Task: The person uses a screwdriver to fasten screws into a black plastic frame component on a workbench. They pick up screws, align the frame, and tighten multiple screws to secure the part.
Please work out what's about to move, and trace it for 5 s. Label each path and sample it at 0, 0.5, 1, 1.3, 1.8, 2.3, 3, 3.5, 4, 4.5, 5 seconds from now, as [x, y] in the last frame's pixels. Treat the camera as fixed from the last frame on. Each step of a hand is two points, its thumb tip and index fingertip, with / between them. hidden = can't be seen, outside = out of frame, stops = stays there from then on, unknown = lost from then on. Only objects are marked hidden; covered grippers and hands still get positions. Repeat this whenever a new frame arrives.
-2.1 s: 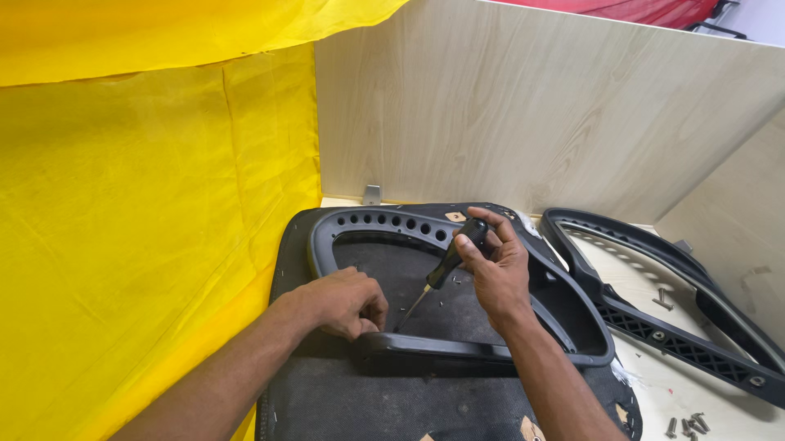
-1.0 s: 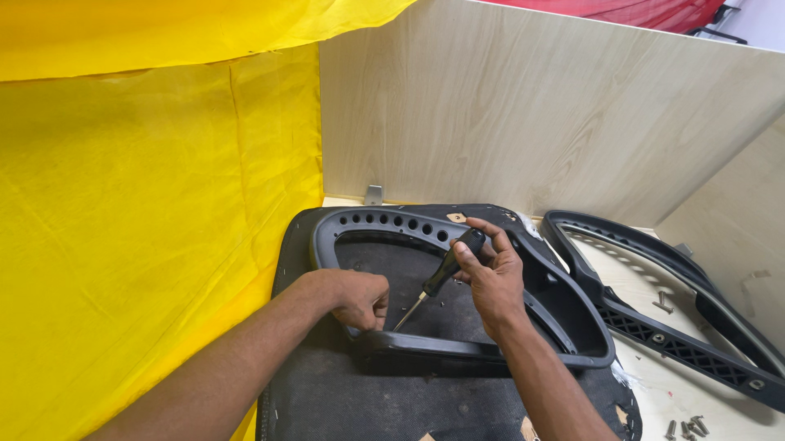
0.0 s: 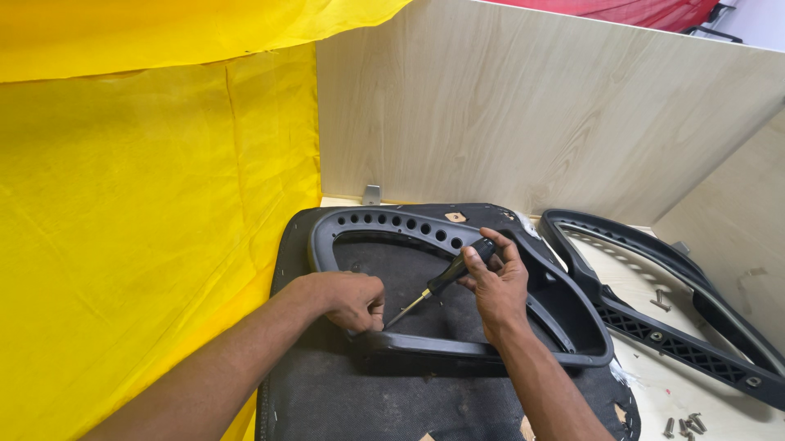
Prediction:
black-handled screwdriver: [442, 281] [451, 284] [448, 296] [450, 295] [461, 301] stops
left hand: [372, 327]/[364, 328] [390, 307]/[392, 296] [404, 296]/[404, 292] [420, 292]/[420, 290] [459, 283]/[459, 275] [527, 265]/[529, 258] [659, 328]/[652, 319] [699, 390]/[682, 367] [685, 393]/[674, 378] [703, 353]/[689, 342] [516, 272]/[504, 261]
right hand: [465, 252]/[476, 233] [474, 269]/[500, 259] [462, 291]/[488, 279] [462, 300]/[490, 283] [470, 278]/[467, 272] [545, 263]/[530, 264] [670, 307]/[653, 315] [707, 371]/[680, 368] [696, 366]/[680, 379] [688, 324]/[679, 345] [538, 280]/[535, 266]

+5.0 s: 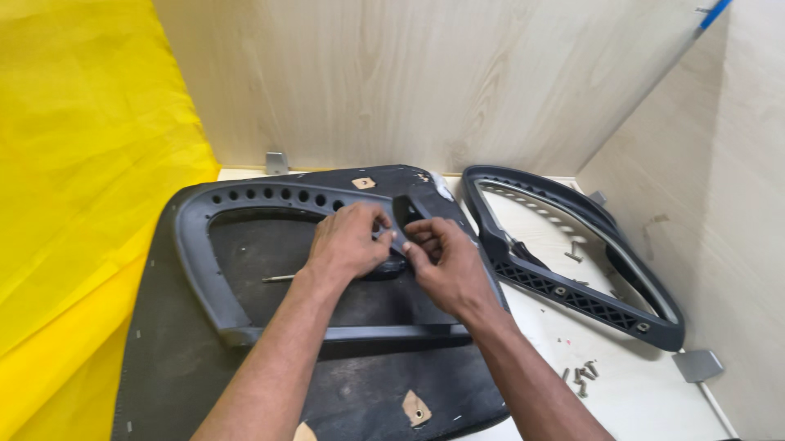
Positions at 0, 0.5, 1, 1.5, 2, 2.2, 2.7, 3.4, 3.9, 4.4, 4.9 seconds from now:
black-handled screwdriver: [363, 272] [344, 271] [344, 271] [352, 279] [355, 279] [355, 278] [354, 273] [353, 233] [378, 229] [370, 240] [344, 286]
left hand: [392, 237]/[383, 226] [338, 305]/[335, 263] [326, 290]/[334, 260] [332, 305]/[339, 267] [334, 303]/[341, 259] [334, 303]/[341, 259] [334, 294]/[340, 262] [292, 238]/[289, 191] [311, 254]/[314, 246] [285, 241]/[283, 230] [269, 256]/[278, 238]
right hand: [406, 246]/[409, 230] [340, 303]/[354, 255] [351, 298]/[354, 258] [344, 299]/[353, 261] [346, 303]/[354, 252] [350, 302]/[351, 253] [346, 288]/[353, 258] [354, 249]/[362, 249] [362, 244]/[371, 250] [356, 262]/[366, 258] [346, 312]/[355, 291]

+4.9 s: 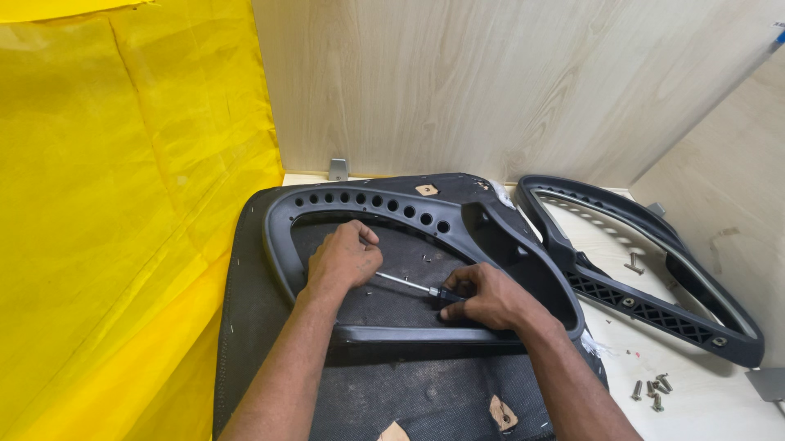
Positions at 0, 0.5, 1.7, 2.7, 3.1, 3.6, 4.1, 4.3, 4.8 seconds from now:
black-handled screwdriver: [439, 293] [439, 279] [451, 279] [499, 301] [499, 301] [499, 301] [499, 301] [499, 301] [473, 283]
black plastic armrest frame: [417, 269] [417, 269] [419, 273] [403, 271] [411, 258] [425, 221] [396, 192] [385, 192] [377, 207]
left hand: [368, 262]/[372, 244] [382, 267]/[378, 251] [462, 370]/[437, 360] [454, 370]/[434, 347] [440, 337]/[454, 324] [447, 310]/[470, 286] [443, 257]/[452, 226] [436, 247]/[444, 220] [424, 256]/[440, 231]
right hand: [446, 318]/[447, 298] [440, 299]/[446, 275] [445, 280]/[453, 264] [513, 270]/[539, 261] [544, 242]/[540, 243] [561, 260]/[546, 257] [560, 236]/[534, 238] [516, 256]/[508, 252] [420, 302]/[440, 257]

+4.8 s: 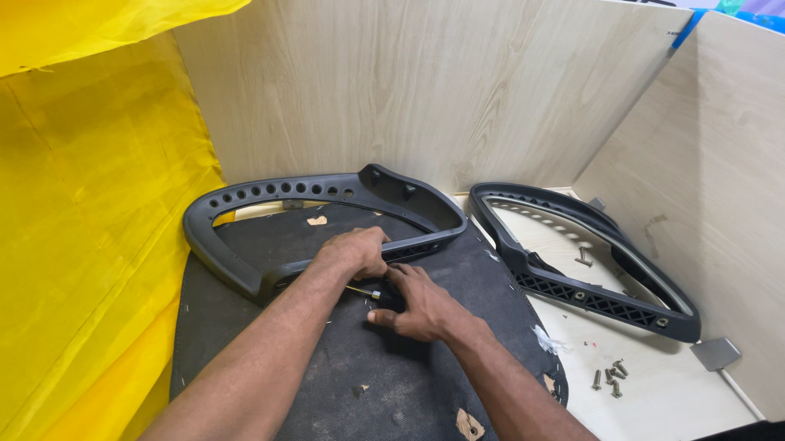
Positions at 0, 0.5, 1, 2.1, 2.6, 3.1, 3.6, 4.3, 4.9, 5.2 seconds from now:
black plastic armrest frame: [326, 230] [323, 231] [324, 231] [321, 234] [318, 231] [331, 228] [326, 225] [316, 214] [300, 188] [301, 179]
left hand: [373, 273]/[387, 246] [370, 272]/[387, 246] [381, 266]/[380, 248] [432, 253]/[422, 220] [398, 256]/[411, 231] [397, 260]/[407, 226] [402, 241]/[411, 234] [386, 228]/[378, 230] [334, 198]/[340, 195] [326, 167]/[340, 181]
right hand: [369, 320]/[388, 272] [395, 318]/[383, 283] [408, 329]/[382, 279] [434, 286]/[433, 275] [438, 293]/[434, 281] [427, 286]/[424, 273] [417, 270]/[427, 247] [400, 241]/[403, 220] [368, 217]/[384, 183] [369, 211]/[383, 173]

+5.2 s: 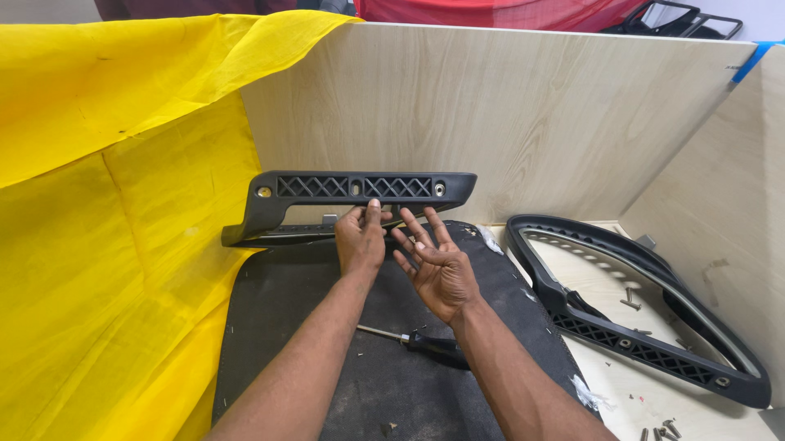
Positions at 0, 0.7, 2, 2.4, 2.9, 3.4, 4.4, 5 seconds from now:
black plastic armrest frame: [350, 209] [349, 186] [340, 185] stops
black plastic armrest frame: [632, 307] [632, 307] [632, 307] [632, 307] [627, 295] [632, 300] [635, 284] [580, 283]
left hand: [375, 201]/[387, 214] [377, 166]/[380, 188] [464, 249]/[457, 253] [538, 270]/[528, 269] [572, 277]/[556, 261] [558, 279]/[544, 258] [555, 247]/[507, 216] [472, 242]/[457, 227]
right hand: [416, 250]/[429, 209] [430, 279]/[428, 264] [476, 268]/[472, 257] [550, 282]/[543, 282] [591, 305]/[617, 328] [604, 308]/[591, 323] [628, 332]/[605, 341] [627, 325]/[615, 333]

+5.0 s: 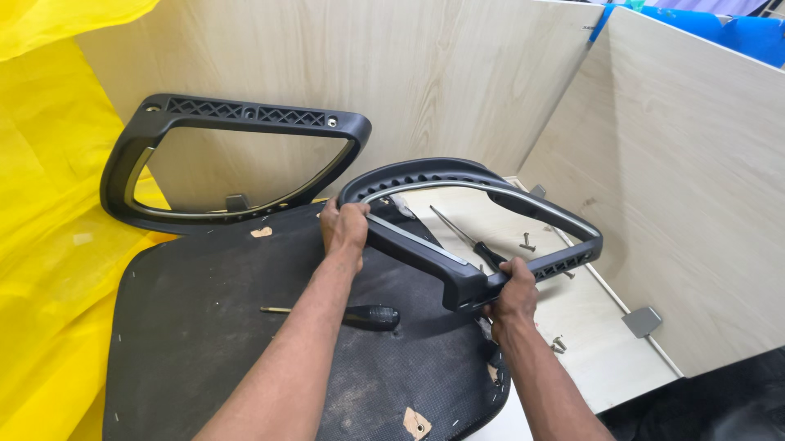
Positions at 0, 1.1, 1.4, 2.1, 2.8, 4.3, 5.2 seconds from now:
black-handled screwdriver: [346, 316] [346, 316] [346, 316] [315, 320] stops
black plastic armrest frame: [469, 233] [300, 312] [298, 323] [293, 320] [297, 319] [286, 242] [299, 313]
left hand: [363, 207]/[350, 194] [135, 300]/[148, 299] [136, 310]/[142, 305] [129, 312]/[124, 299] [126, 294]/[143, 308] [44, 221]/[112, 195] [122, 288]/[135, 283]
right hand: [505, 263]/[499, 272] [453, 257]/[448, 278] [449, 275]/[442, 295] [334, 334]/[348, 292] [418, 253]/[444, 281] [472, 210]/[462, 208] [452, 272]/[453, 260]

